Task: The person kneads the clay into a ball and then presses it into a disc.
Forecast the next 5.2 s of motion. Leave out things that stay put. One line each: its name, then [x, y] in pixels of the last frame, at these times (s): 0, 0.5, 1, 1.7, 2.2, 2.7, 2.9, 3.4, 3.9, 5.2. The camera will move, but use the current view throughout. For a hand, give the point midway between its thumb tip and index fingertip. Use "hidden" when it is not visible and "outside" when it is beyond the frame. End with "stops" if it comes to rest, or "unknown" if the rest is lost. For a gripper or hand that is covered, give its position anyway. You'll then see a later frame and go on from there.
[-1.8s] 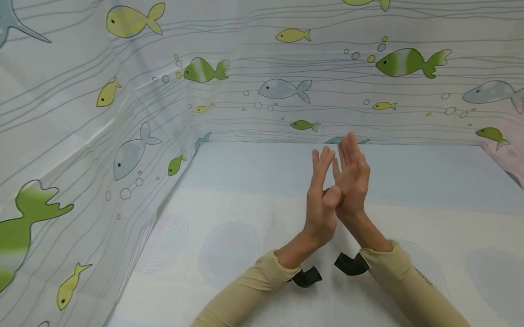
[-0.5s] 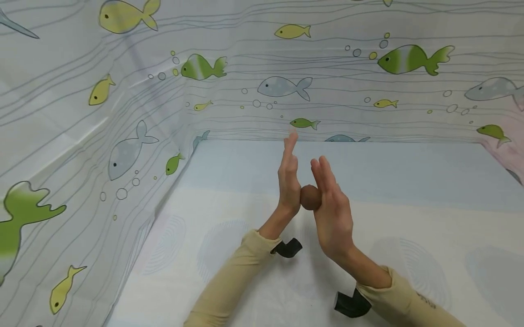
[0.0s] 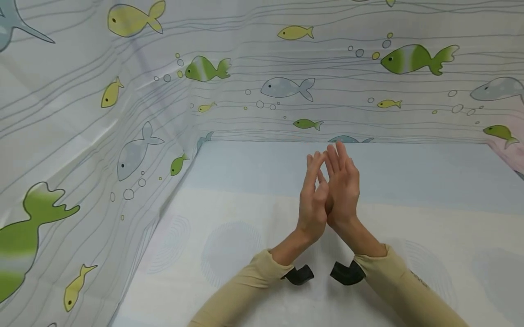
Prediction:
brown clay ball: [328, 203] [333, 197] [315, 194] [320, 197] [321, 198] [323, 199] [320, 197] [320, 195] [331, 195] [310, 194]
left hand: [320, 168] [326, 151] [297, 133] [309, 154] [325, 169] [311, 143] [306, 139] [305, 152] [320, 158] [293, 132]
right hand: [340, 149] [332, 158] [326, 169] [334, 153] [335, 151] [330, 166] [335, 165] [339, 157] [342, 149] [320, 178]

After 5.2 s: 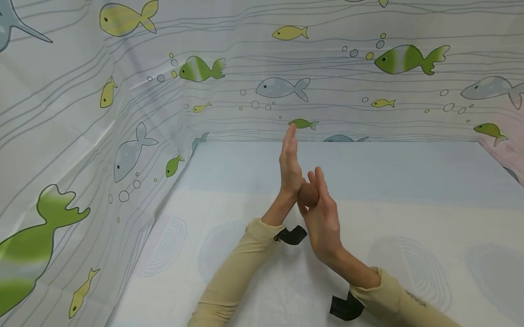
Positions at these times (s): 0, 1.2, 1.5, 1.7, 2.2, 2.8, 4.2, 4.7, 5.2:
brown clay ball: [308, 194] [331, 191] [320, 194] [314, 194] [307, 191] [323, 188] [306, 186] [316, 188] [316, 187]
left hand: [290, 132] [321, 160] [307, 151] [297, 145] [285, 133] [314, 154] [282, 129] [299, 149] [301, 151]
right hand: [318, 178] [344, 145] [327, 158] [320, 165] [315, 172] [334, 141] [315, 166] [332, 144] [331, 144]

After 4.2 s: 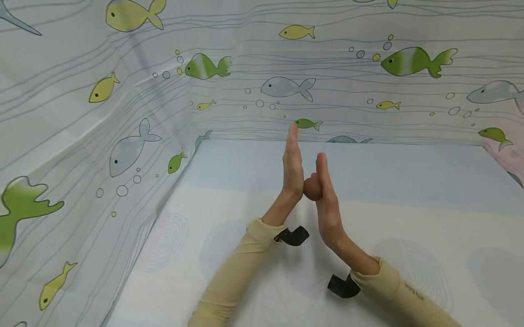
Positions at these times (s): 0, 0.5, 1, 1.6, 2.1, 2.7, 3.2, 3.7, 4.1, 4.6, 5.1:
brown clay ball: [313, 188] [322, 190] [322, 189] [311, 193] [315, 190] [331, 188] [317, 192] [314, 191] [321, 191] [319, 190] [313, 186]
left hand: [289, 131] [306, 150] [308, 153] [288, 142] [296, 135] [320, 160] [297, 148] [289, 137] [307, 151] [307, 156] [296, 139]
right hand: [322, 169] [340, 147] [338, 147] [322, 165] [328, 158] [357, 131] [333, 153] [325, 163] [339, 148] [342, 143] [322, 160]

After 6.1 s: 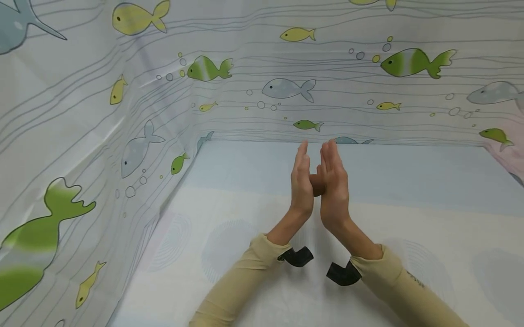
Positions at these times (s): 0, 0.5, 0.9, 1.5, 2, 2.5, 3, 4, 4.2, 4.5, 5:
brown clay ball: [317, 184] [314, 182] [317, 184] [322, 185] [317, 182] [324, 185] [329, 184] [311, 173] [316, 176] [326, 179] [333, 179]
left hand: [301, 149] [294, 135] [302, 138] [308, 152] [301, 135] [312, 150] [317, 160] [296, 132] [303, 144] [312, 157] [318, 161]
right hand: [331, 150] [328, 158] [328, 158] [341, 149] [330, 157] [338, 151] [348, 144] [333, 153] [337, 145] [343, 136] [347, 138]

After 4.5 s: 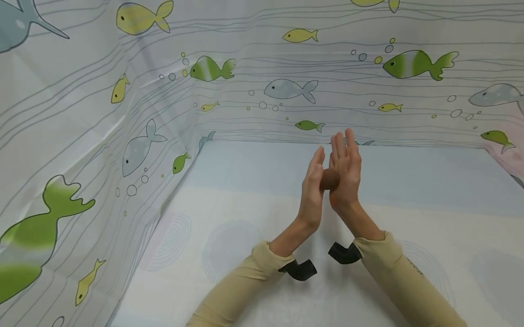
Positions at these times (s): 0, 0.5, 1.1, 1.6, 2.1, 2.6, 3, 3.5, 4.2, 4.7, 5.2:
brown clay ball: [329, 179] [336, 179] [329, 181] [318, 174] [333, 178] [328, 179] [318, 173] [323, 173] [345, 177] [329, 179] [312, 173]
left hand: [315, 157] [322, 161] [313, 154] [300, 139] [323, 158] [317, 159] [300, 129] [312, 139] [333, 173] [312, 155] [294, 133]
right hand: [346, 137] [350, 138] [339, 145] [331, 151] [343, 142] [342, 141] [331, 159] [341, 149] [368, 128] [342, 144] [327, 159]

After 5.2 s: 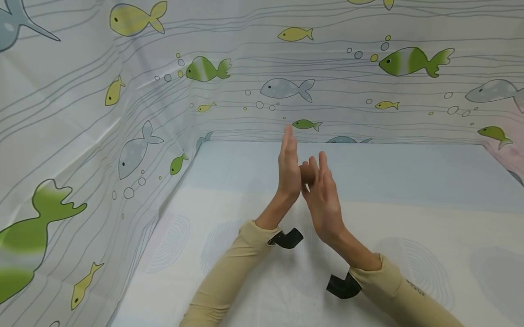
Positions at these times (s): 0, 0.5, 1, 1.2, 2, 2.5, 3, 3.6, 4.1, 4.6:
brown clay ball: [307, 174] [328, 180] [333, 181] [326, 183] [312, 178] [329, 179] [331, 181] [307, 177] [303, 172] [316, 176]
left hand: [289, 133] [313, 160] [319, 171] [309, 163] [295, 142] [317, 165] [321, 167] [291, 141] [281, 126] [303, 149]
right hand: [322, 160] [342, 142] [348, 137] [335, 144] [324, 154] [347, 137] [343, 141] [308, 164] [314, 165] [329, 150]

